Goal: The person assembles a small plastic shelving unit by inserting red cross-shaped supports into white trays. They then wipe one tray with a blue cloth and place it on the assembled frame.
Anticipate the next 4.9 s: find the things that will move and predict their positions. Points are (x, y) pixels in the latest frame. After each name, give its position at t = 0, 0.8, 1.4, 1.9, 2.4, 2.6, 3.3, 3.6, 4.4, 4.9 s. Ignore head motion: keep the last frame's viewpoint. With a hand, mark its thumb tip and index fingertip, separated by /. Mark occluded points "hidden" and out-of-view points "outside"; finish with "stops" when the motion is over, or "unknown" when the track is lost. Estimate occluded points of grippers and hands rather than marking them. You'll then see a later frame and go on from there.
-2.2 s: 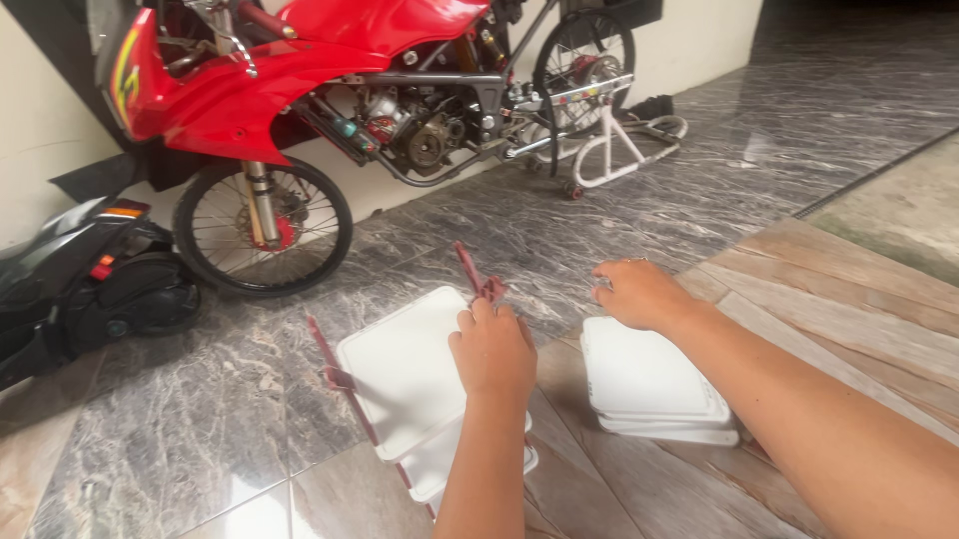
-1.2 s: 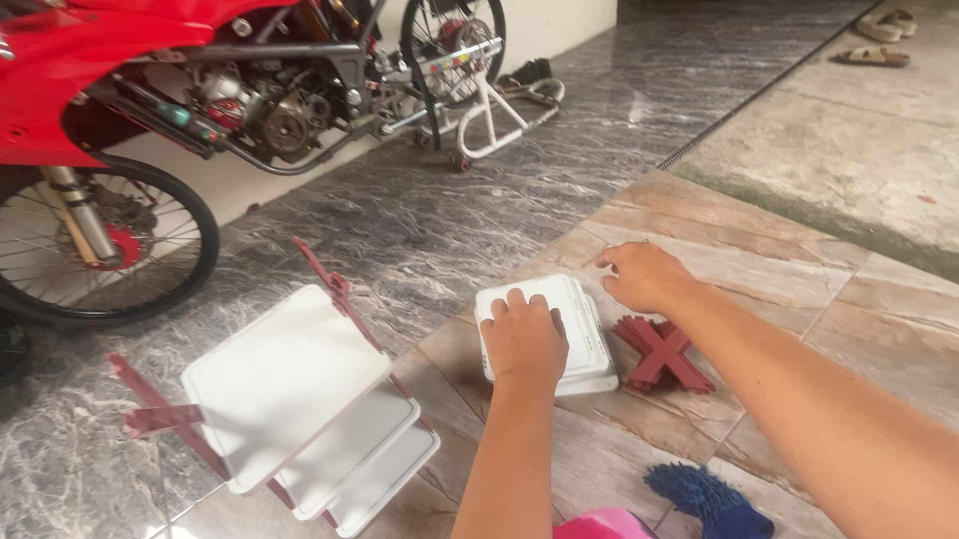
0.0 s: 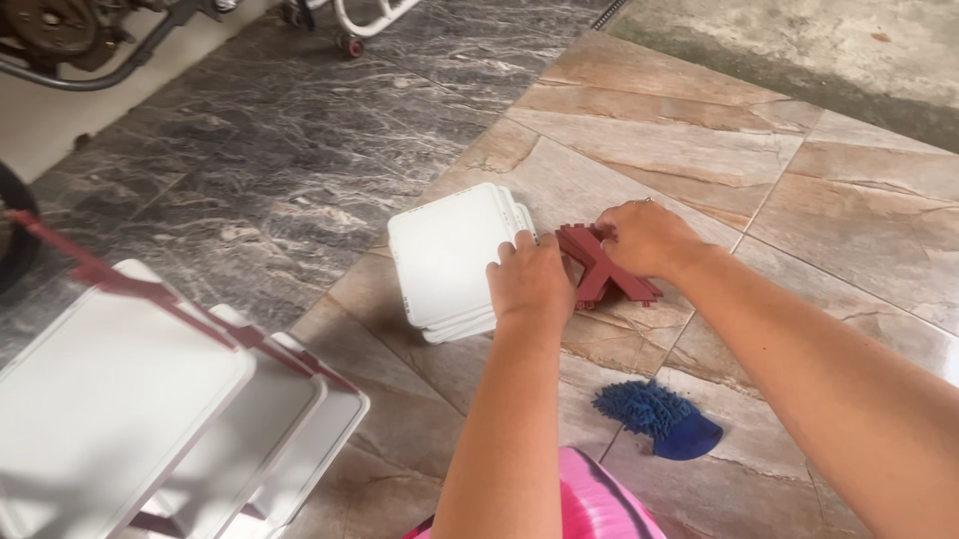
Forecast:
red cross-shaped support: (604, 265) (602, 260) (602, 268) (605, 276) (604, 276) (601, 273) (559, 273) (542, 262) (492, 224) (426, 225)
left hand: (563, 266)/(549, 254) (552, 276)/(546, 259) (549, 274)/(541, 270) (549, 285)/(542, 281) (545, 292)/(539, 285) (541, 288)/(534, 276) (496, 276)/(465, 226) (493, 276)/(455, 250) (441, 255)/(438, 254) (361, 266)/(363, 258)
right hand: (611, 243)/(600, 231) (609, 245)/(604, 232) (608, 266)/(610, 243) (611, 275)/(624, 253) (612, 269)/(623, 254) (613, 267)/(617, 251) (585, 261)/(576, 236) (572, 256)/(560, 231) (515, 241)/(505, 213) (441, 256)/(425, 220)

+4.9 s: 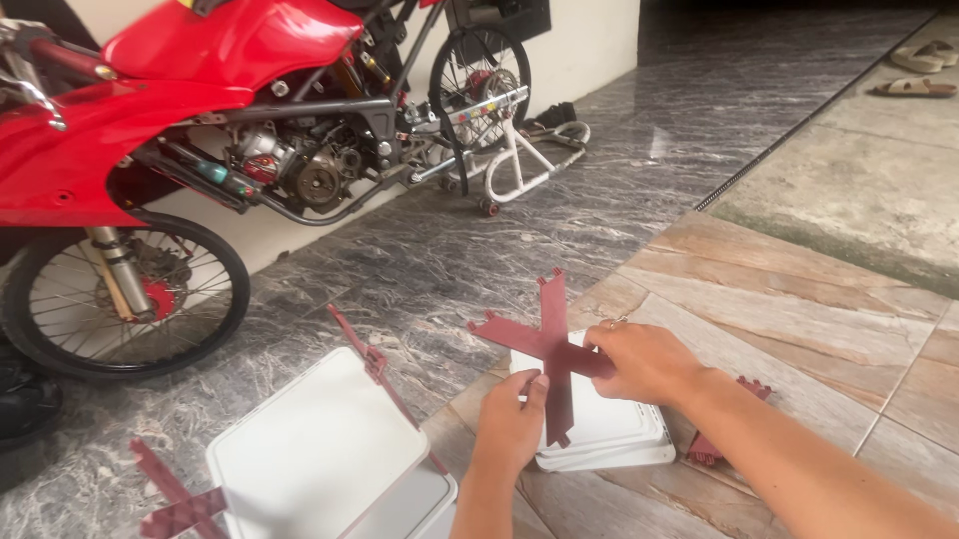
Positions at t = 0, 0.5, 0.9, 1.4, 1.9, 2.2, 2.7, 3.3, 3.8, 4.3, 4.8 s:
red cross-shaped support: (554, 349) (475, 365) (422, 376) (278, 367) (213, 395) (223, 385) (258, 367) (284, 342) stops
left hand: (542, 379)/(535, 373) (473, 403)/(470, 399) (421, 420)/(426, 410) (294, 418)/(302, 398) (268, 426)/(272, 421) (288, 431)/(273, 421) (271, 459)/(246, 444) (274, 424)/(252, 402) (276, 419)/(261, 393) (269, 408)/(262, 392) (264, 406)/(257, 392)
right hand: (605, 381)/(591, 352) (527, 398)/(515, 364) (473, 415)/(461, 363) (380, 427)/(387, 383) (294, 491)/(303, 432) (307, 453)/(310, 434) (323, 399)/(320, 385) (340, 363)/(337, 354) (338, 358)/(333, 349) (339, 351)/(331, 344) (332, 349)/(327, 341)

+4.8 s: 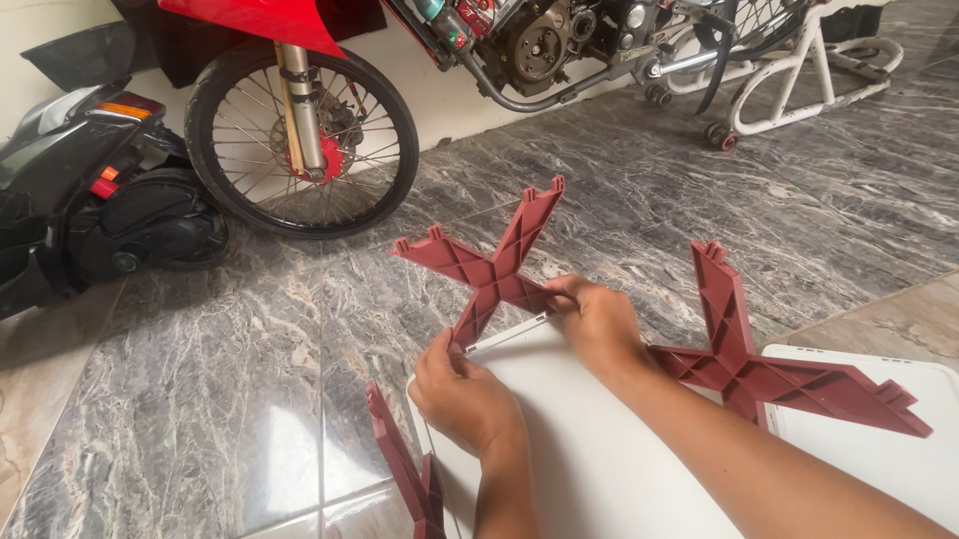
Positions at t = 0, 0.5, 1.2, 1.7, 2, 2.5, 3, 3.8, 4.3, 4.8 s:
red cross-shaped support: (496, 280) (501, 279) (501, 284) (506, 293) (506, 295) (495, 298) (490, 300) (515, 291) (512, 278) (509, 286)
left hand: (454, 355)/(448, 333) (451, 358)/(443, 336) (463, 378)/(447, 338) (468, 375)/(450, 341) (467, 374)/(451, 341) (471, 370)/(447, 351) (485, 359)/(444, 330) (486, 351)/(460, 328) (476, 340)/(438, 312) (477, 336)/(452, 311)

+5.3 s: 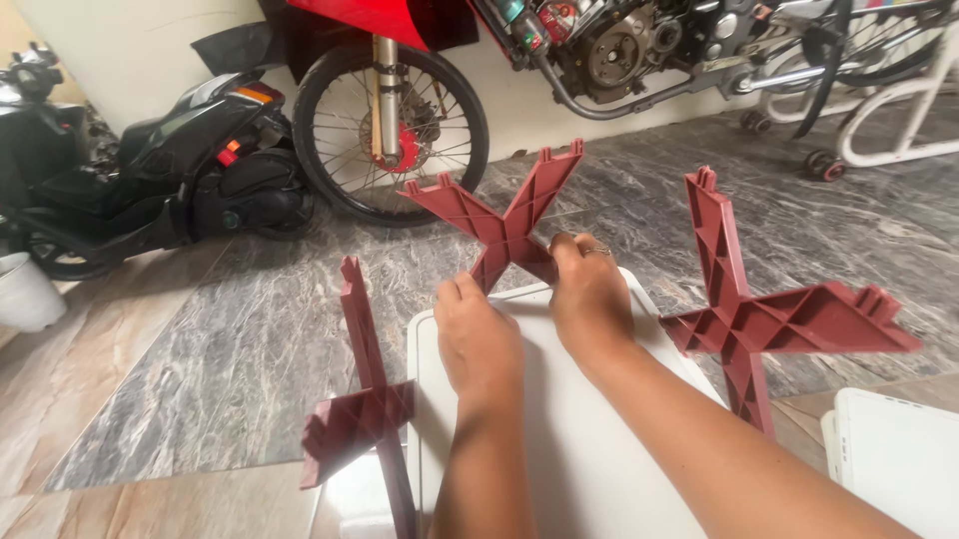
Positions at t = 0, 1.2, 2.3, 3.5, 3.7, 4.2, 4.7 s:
red cross-shaped support: (508, 241) (472, 256) stops
left hand: (489, 310)/(468, 280) (559, 443)/(543, 429) (479, 436)/(430, 373) (474, 475)/(469, 419) (520, 481)/(515, 445) outside/(688, 508) outside
right hand: (572, 276)/(556, 256) (573, 501)/(552, 470) (480, 370)/(480, 316) outside outside outside outside

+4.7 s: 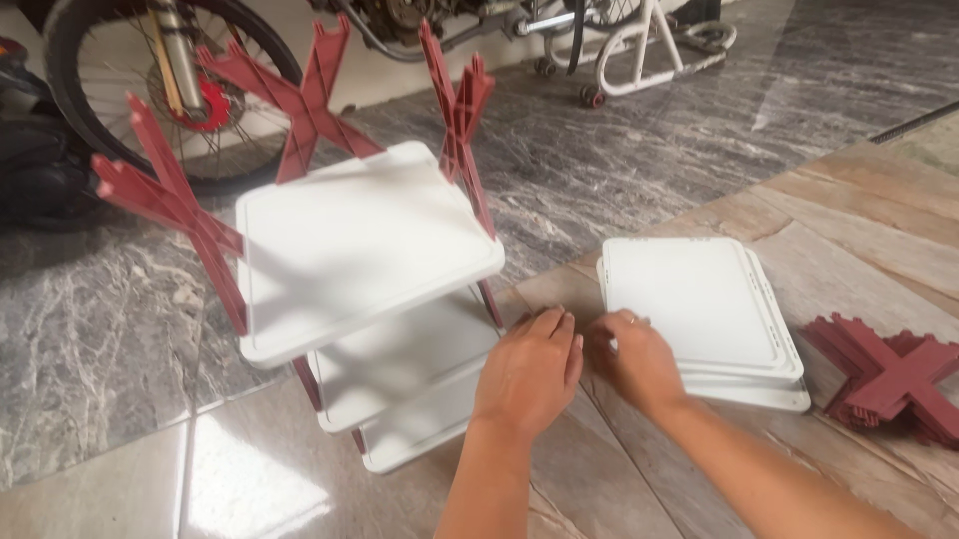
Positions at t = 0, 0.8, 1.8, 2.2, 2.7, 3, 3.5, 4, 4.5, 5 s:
white plastic tray: (689, 301) (689, 301) (689, 301) (678, 291) (653, 322) (653, 320) (653, 314) (633, 319) (649, 390) (644, 388)
stack of white plastic trays: (727, 385) (727, 385) (727, 385) (727, 385) (727, 385) (727, 385) (727, 385) (727, 385) (727, 385) (722, 300)
left hand: (576, 340)/(569, 319) (541, 385)/(541, 338) (523, 426)/(514, 404) (509, 437)/(507, 403) (548, 400)/(534, 395) (573, 403)/(553, 390) (565, 401)/(537, 395) (549, 398)/(539, 405) (504, 401)/(494, 419) (505, 407)/(498, 411)
right hand: (594, 342)/(596, 337) (603, 351)/(591, 334) (632, 373)/(620, 351) (631, 401)/(609, 371) (603, 471)/(578, 427) (630, 462)/(606, 428) (649, 439)/(629, 420) (690, 346)/(695, 333) (694, 394)/(677, 409) (673, 367)/(670, 391)

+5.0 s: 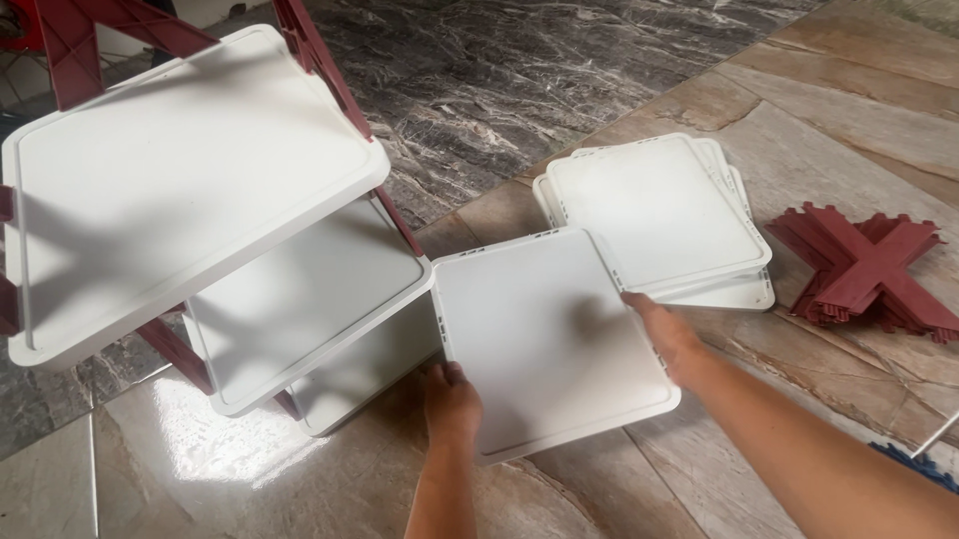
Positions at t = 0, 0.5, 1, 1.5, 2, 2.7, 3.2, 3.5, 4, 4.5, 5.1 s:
white plastic tray: (551, 341) (557, 341) (564, 372) (563, 397) (556, 383) (567, 380) (570, 383) (568, 381) (586, 382) (593, 387) (593, 387)
stack of white plastic trays: (656, 217) (639, 196) (646, 191) stops
blue microfiber cloth mitt: (917, 464) (917, 464) (917, 464) (917, 491) (918, 518) (823, 463) (715, 397) (699, 406) (630, 394) (638, 395) (628, 337)
left hand: (450, 358)/(447, 362) (466, 379)/(471, 376) (476, 406)/(472, 411) (485, 430)/(476, 422) (533, 396)/(510, 375) (509, 411)/(493, 392) (497, 417)/(480, 394) (495, 414)/(480, 392) (511, 421)/(501, 400) (512, 430)/(502, 398) (508, 413)/(481, 348)
right hand: (627, 296)/(627, 320) (616, 273)/(628, 262) (637, 325)/(642, 311) (636, 352)/(632, 320) (817, 446)/(824, 408) (752, 371)/(750, 372) (643, 328)/(640, 327) (632, 353)/(641, 340) (605, 323)/(624, 290) (625, 378)/(601, 336) (624, 344)/(637, 300)

